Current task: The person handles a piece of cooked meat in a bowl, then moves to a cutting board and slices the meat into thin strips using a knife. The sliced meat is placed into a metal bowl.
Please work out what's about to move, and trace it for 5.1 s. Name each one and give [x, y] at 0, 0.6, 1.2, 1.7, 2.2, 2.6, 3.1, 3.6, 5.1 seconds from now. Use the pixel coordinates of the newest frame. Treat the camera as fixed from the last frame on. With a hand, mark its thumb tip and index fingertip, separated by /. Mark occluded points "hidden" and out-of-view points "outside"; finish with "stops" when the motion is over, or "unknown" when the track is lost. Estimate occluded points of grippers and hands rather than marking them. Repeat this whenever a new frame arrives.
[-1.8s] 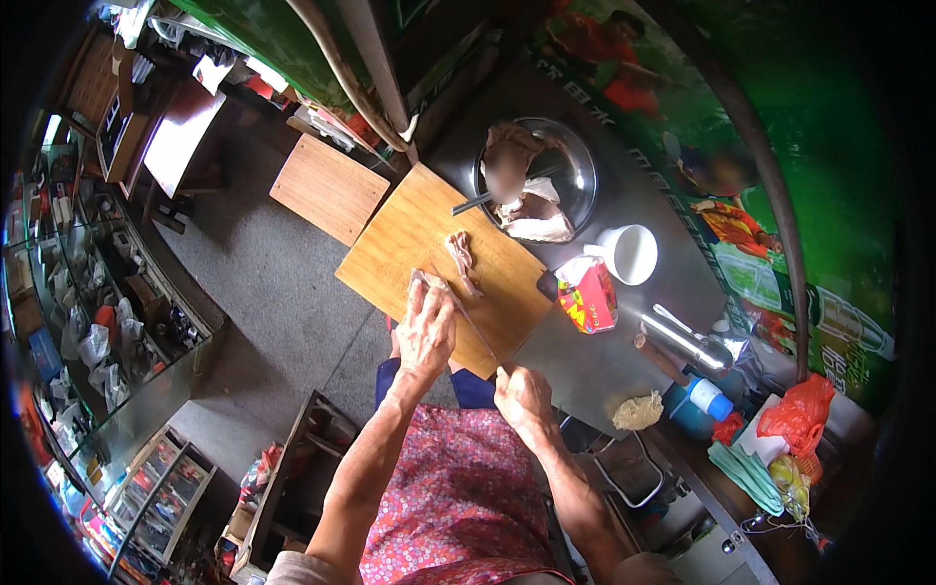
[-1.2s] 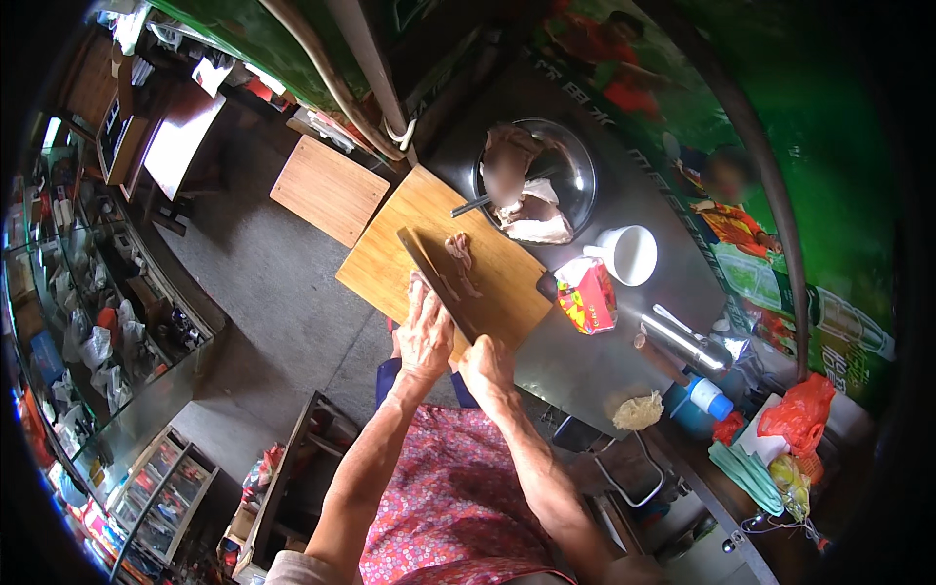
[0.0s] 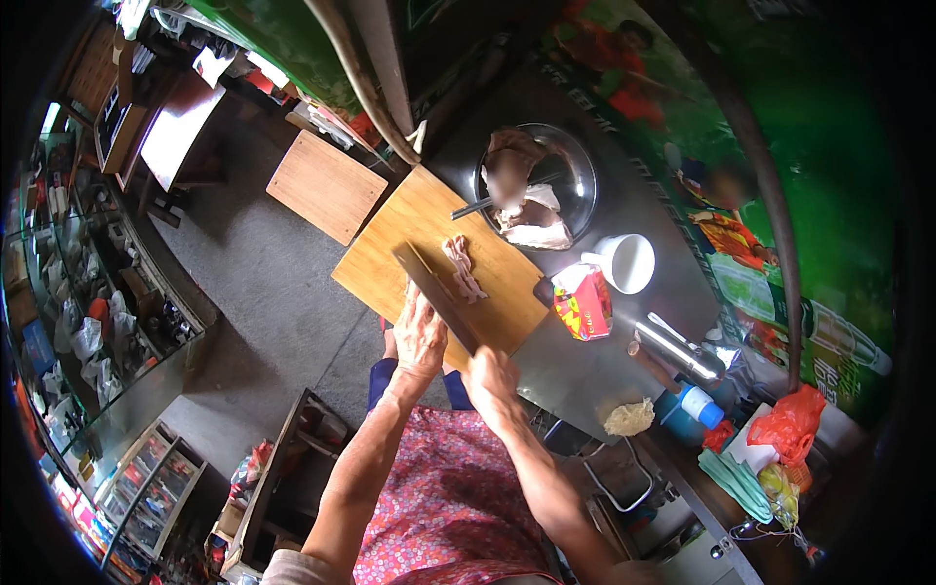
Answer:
steel cleaver: [436, 297] [449, 313] [417, 279] [445, 304] [451, 316] [454, 323] [443, 294] [449, 313] [418, 283]
right hand: [470, 364]/[478, 368] [484, 370]/[489, 378] [454, 346]/[461, 352] [466, 365]/[475, 375] [482, 373]/[487, 380] [485, 383]/[491, 387] [468, 352]/[479, 363] [483, 375]/[487, 378] [447, 349]/[457, 353]

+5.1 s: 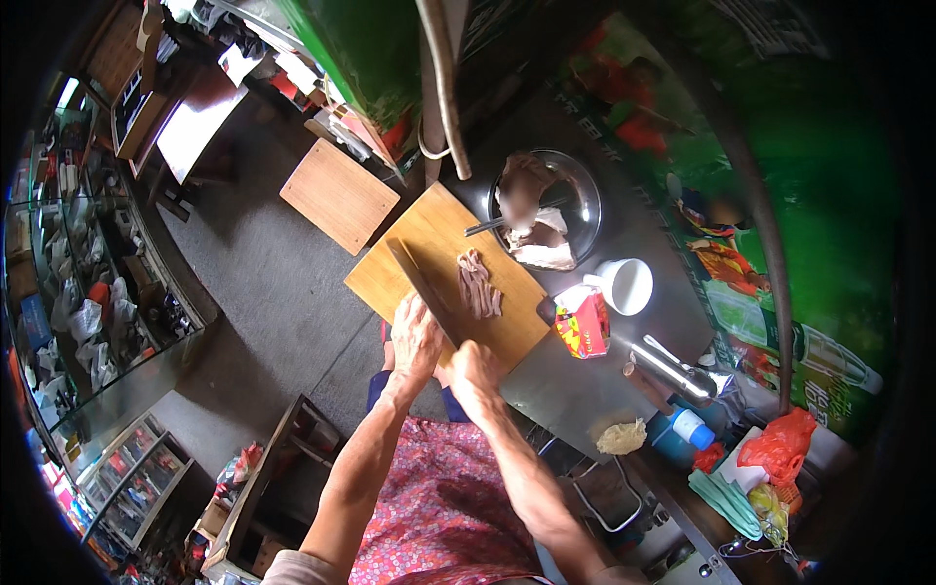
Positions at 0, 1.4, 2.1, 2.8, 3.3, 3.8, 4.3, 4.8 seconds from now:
steel cleaver: [426, 295] [412, 290] [450, 334] [425, 304] [446, 333] [410, 290] [466, 319] [439, 334]
right hand: [450, 360]/[459, 365] [446, 353]/[452, 356] [482, 394]/[485, 397] [450, 370]/[460, 375] [481, 390]/[484, 391] [439, 364]/[448, 369] [482, 383]/[487, 389] [461, 389]/[466, 394]

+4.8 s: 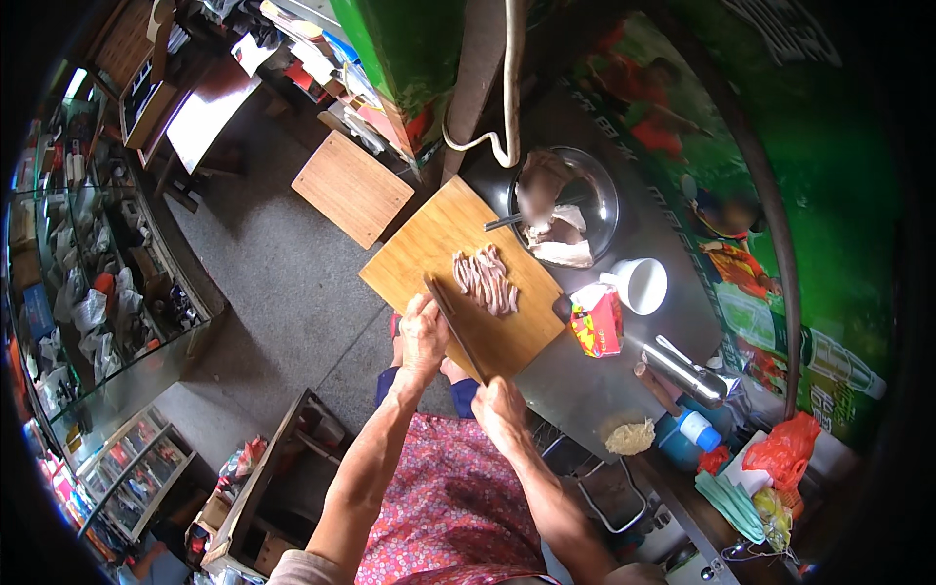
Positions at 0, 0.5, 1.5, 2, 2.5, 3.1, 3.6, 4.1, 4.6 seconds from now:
steel cleaver: [455, 329] [459, 332] [462, 338] [436, 302] [508, 330] [524, 356] [495, 361] stops
left hand: [439, 311]/[442, 300] [436, 307]/[435, 303] [443, 306]/[438, 301] [441, 307]/[441, 301] [456, 292]/[452, 288] [518, 202]/[513, 185] [545, 171]/[557, 166] [531, 187]/[522, 177] [555, 182]/[534, 174]
right hand: [475, 386]/[480, 391] [484, 384]/[488, 390] [483, 391]/[486, 393] [451, 368]/[468, 374] [501, 392]/[505, 404] [497, 411]/[502, 417] [472, 422]/[477, 420] [481, 415]/[487, 418] [480, 419]/[490, 419]

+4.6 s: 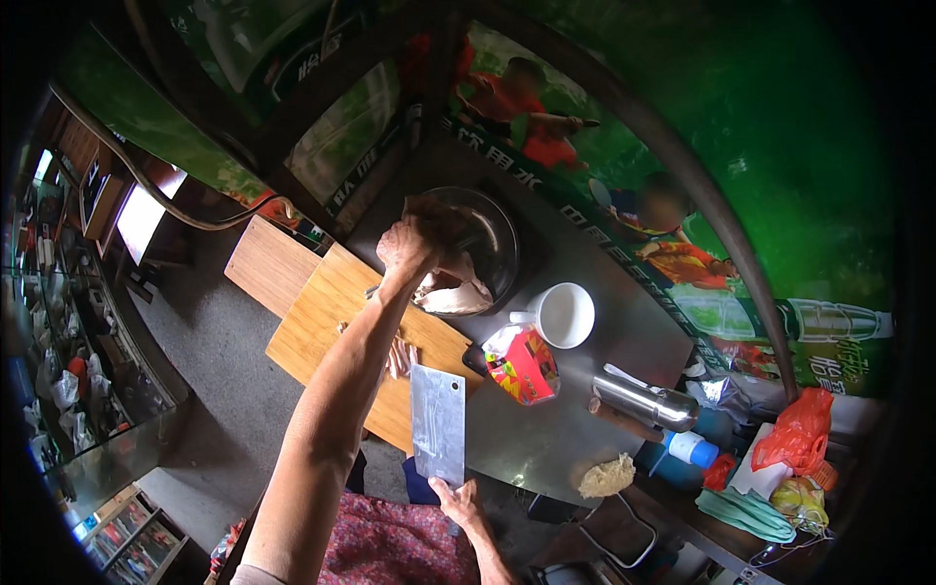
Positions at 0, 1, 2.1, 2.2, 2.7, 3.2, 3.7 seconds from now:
steel cleaver: [437, 424] [400, 391] [394, 399] [377, 397] [381, 398] [378, 381] [382, 399]
folded piece of cooked meat: [433, 246] [419, 240] [343, 356] [332, 354] stops
left hand: [442, 229]/[424, 226] [435, 253]/[422, 234] [350, 357]/[324, 339] [340, 356]/[320, 337] [352, 363]/[347, 355] stops
right hand: [428, 486]/[442, 485] [420, 448]/[432, 467] [406, 454]/[416, 461] [403, 456]/[411, 457] [410, 457]/[421, 458] [397, 441]/[408, 450] [408, 453]/[414, 461]

